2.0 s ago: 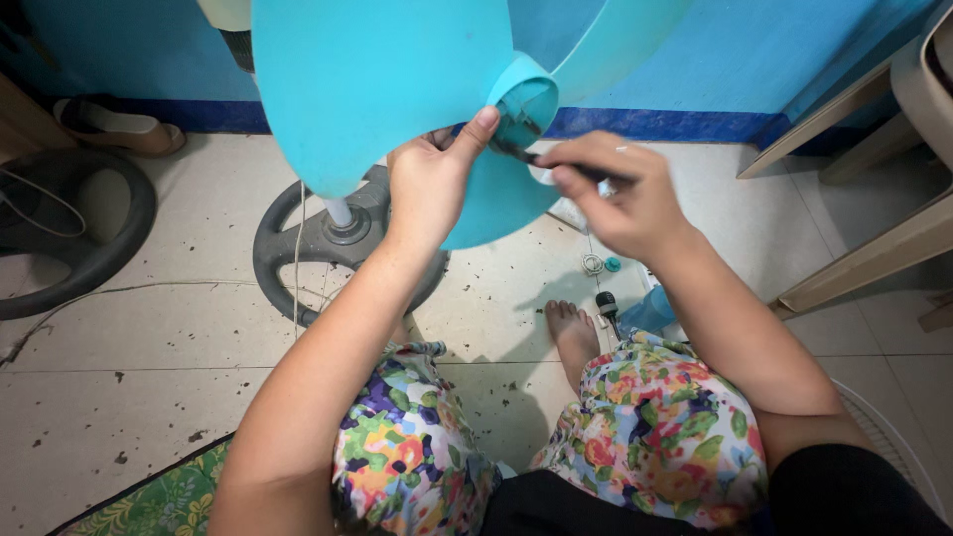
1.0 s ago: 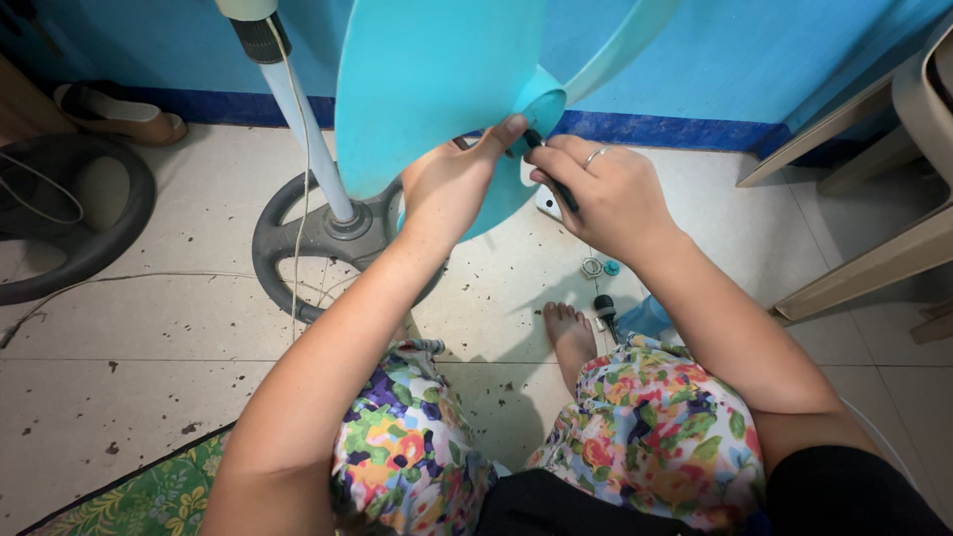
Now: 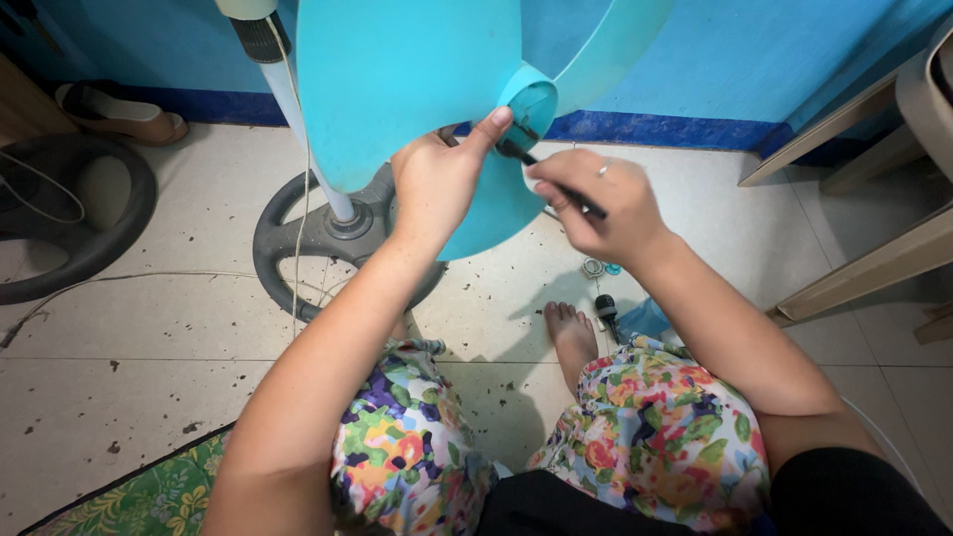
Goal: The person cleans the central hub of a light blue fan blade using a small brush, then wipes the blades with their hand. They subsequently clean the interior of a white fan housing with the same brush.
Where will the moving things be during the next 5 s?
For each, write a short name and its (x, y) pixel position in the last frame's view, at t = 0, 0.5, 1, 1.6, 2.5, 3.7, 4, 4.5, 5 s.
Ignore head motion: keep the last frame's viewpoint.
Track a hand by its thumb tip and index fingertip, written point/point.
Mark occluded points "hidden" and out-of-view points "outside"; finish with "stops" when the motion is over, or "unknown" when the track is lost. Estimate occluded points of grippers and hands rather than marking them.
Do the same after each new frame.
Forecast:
light blue fan blade: (514, 92) (523, 97) (518, 97) (520, 101) (531, 93) (535, 100) stops
small black brush: (554, 180) (563, 164) (560, 175) (561, 167) (582, 155) (577, 149) (588, 152) (587, 149) (595, 153)
left hand: (508, 108)/(485, 112) (513, 121)/(489, 135) (511, 113)/(488, 113) (508, 117)/(495, 105) (493, 111)/(492, 120) (498, 110)/(503, 132) (503, 111)/(507, 135) (507, 113)/(509, 137) (493, 105)/(506, 122)
right hand: (542, 184)/(536, 174) (539, 165)/(552, 151) (538, 172)/(542, 166) (537, 171)/(532, 164) (561, 153)/(558, 138) (558, 156)/(564, 139) (560, 153)/(562, 147) (562, 148)/(568, 133) (572, 153)/(573, 138)

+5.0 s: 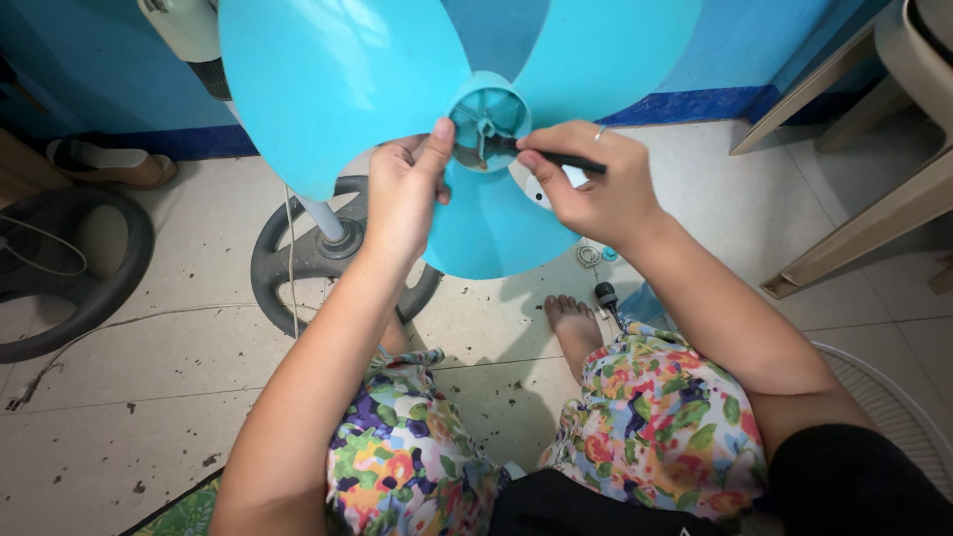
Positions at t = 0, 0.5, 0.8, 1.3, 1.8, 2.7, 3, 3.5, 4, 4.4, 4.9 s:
small black brush: (548, 155) (543, 166) (548, 144) (538, 166) (537, 167) (534, 175) (526, 170) (531, 178) (526, 181) (534, 185) (535, 177)
left hand: (444, 121)/(463, 135) (456, 125)/(470, 137) (460, 129)/(467, 148) (459, 126)/(466, 139) (459, 128)/(466, 141) (460, 129)/(463, 126) (468, 135)/(459, 126) (463, 128)/(454, 119) (468, 136)/(457, 133) stops
right hand: (526, 158)/(525, 144) (522, 177)/(512, 161) (536, 155)/(531, 141) (506, 175)/(509, 159) (509, 167)/(511, 152) (515, 175)/(508, 160) (505, 169)/(504, 158) (498, 184)/(499, 170) (512, 177)/(498, 168) (506, 194)/(500, 184) (514, 178)/(504, 165)

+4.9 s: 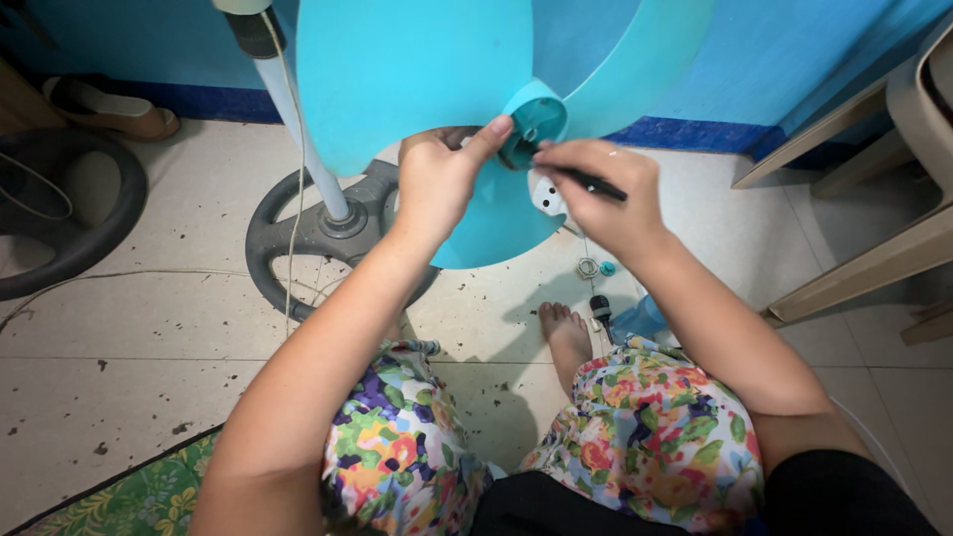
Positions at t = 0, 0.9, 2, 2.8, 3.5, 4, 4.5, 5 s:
light blue fan blade: (524, 107) (521, 86) (516, 83) (518, 89) (495, 93) (517, 102) (524, 107) (531, 104)
small black brush: (573, 174) (603, 161) (586, 165) (562, 175) (666, 148) (586, 156) stops
left hand: (506, 123)/(499, 108) (502, 125)/(488, 128) (505, 117)/(484, 116) (517, 123)/(502, 118) (460, 88)/(467, 93) (472, 94)/(488, 106) (474, 97)/(490, 123) (485, 100)/(497, 103)
right hand: (551, 172)/(545, 158) (574, 153)/(577, 140) (561, 164)/(561, 148) (549, 174)/(540, 166) (652, 144)/(655, 117) (579, 160)/(571, 147) stops

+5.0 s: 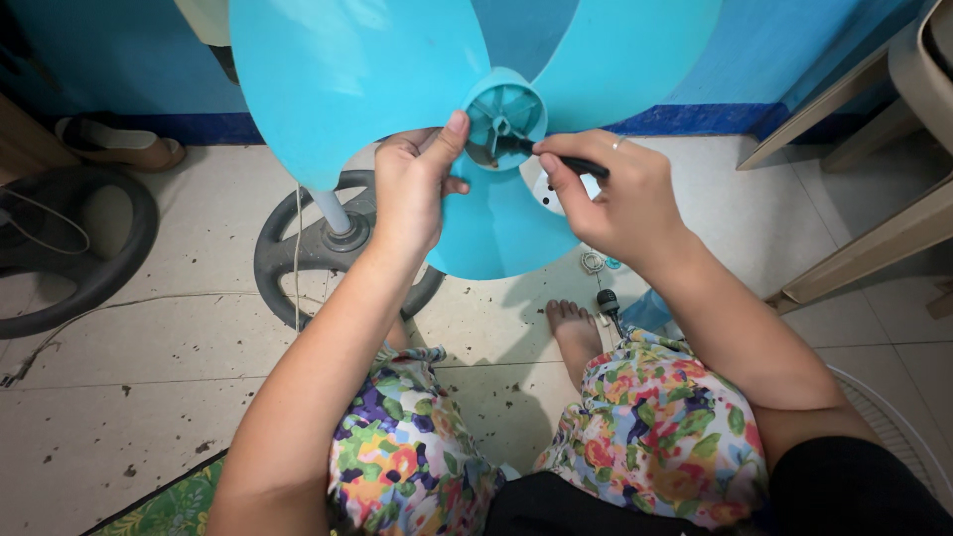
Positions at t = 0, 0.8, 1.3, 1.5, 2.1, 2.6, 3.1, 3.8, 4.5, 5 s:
light blue fan blade: (503, 113) (505, 115) (502, 112) (494, 107) (490, 107) (489, 108) (497, 93) (485, 92) (484, 114) (489, 115)
small black brush: (558, 158) (557, 159) (544, 162) (536, 175) (545, 164) (529, 176) (570, 135) (555, 157) (568, 156) (534, 169)
left hand: (456, 114)/(471, 115) (464, 119)/(471, 121) (470, 117)/(475, 121) (477, 122)/(468, 119) (470, 121)/(468, 120) (473, 122)/(466, 120) (479, 133)/(467, 135) (472, 123)/(451, 115) (454, 112)/(458, 114) (462, 118)/(463, 126)
right hand: (548, 158)/(542, 147) (539, 163)/(531, 153) (536, 169)/(536, 151) (525, 181)/(519, 167) (540, 164)/(537, 155) (523, 182)/(515, 169) (571, 138)/(556, 129) (556, 162)/(544, 157) (568, 158)/(564, 154) (520, 178)/(509, 165)

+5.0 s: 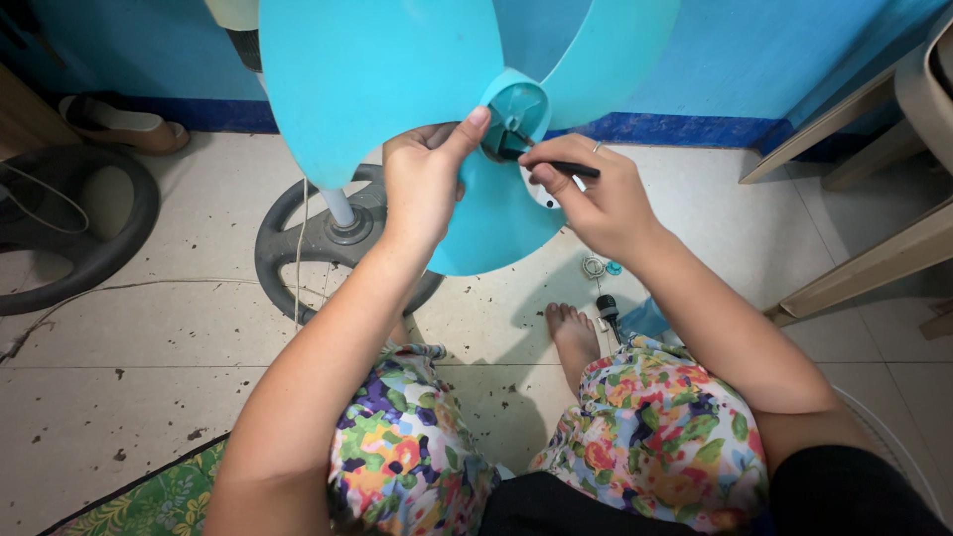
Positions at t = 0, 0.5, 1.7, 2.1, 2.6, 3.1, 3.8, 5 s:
light blue fan blade: (509, 107) (506, 117) (523, 121) (522, 115) (518, 127) (526, 127) (520, 108) (524, 90)
small black brush: (552, 164) (569, 160) (632, 148) (571, 163) (605, 139) (622, 147) (573, 164) (605, 137)
left hand: (483, 109)/(481, 117) (464, 101)/(481, 119) (479, 106)/(497, 123) (482, 106)/(493, 117) (478, 108)/(491, 127) (489, 115)/(495, 122) (481, 105)/(485, 104) (502, 121)/(486, 123)
right hand: (537, 172)/(528, 159) (558, 163)/(550, 157) (619, 149)/(618, 136) (562, 169)/(558, 154) (595, 132)/(586, 134) (613, 139)/(605, 146) (563, 172)/(553, 157) (596, 137)/(586, 128)

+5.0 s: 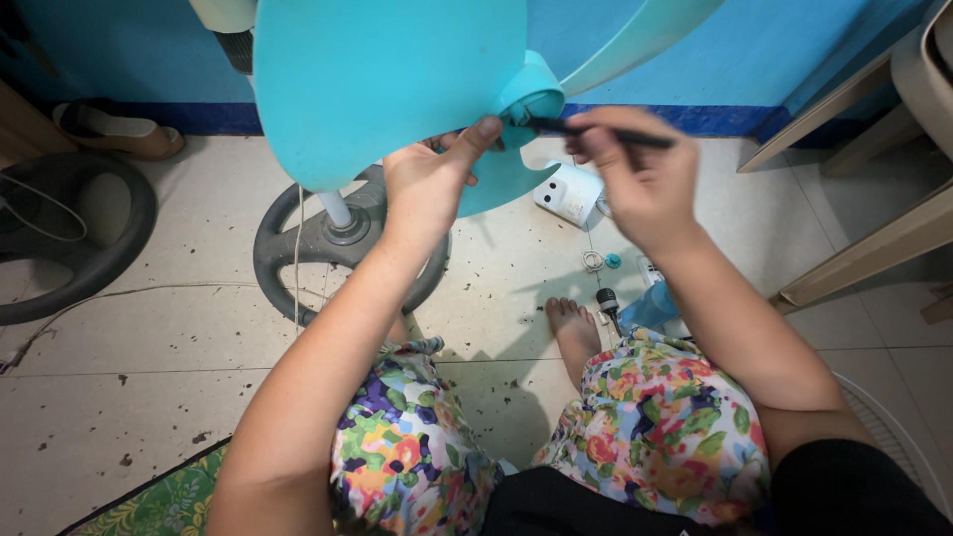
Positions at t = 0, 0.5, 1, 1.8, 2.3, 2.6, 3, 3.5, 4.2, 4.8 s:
light blue fan blade: (517, 86) (501, 86) (503, 91) (502, 94) (496, 97) (499, 96) stops
small black brush: (599, 132) (591, 145) (545, 154) (536, 168) (548, 160) (547, 163) (543, 159) (549, 167) (544, 162) (561, 157)
left hand: (495, 119)/(480, 121) (489, 109)/(474, 123) (494, 111)/(476, 116) (489, 109)/(476, 111) (483, 107)/(471, 107) (487, 112)/(475, 111) (491, 111)/(474, 111) (485, 111)/(475, 111) (489, 112)/(475, 109) (470, 110)/(472, 113)
right hand: (590, 133)/(580, 123) (583, 146)/(578, 142) (539, 159)/(535, 147) (522, 173)/(519, 159) (537, 162)/(532, 152) (535, 165)/(529, 152) (535, 163)/(530, 152) (538, 168)/(530, 156) (538, 167)/(529, 155) (551, 163)/(538, 150)

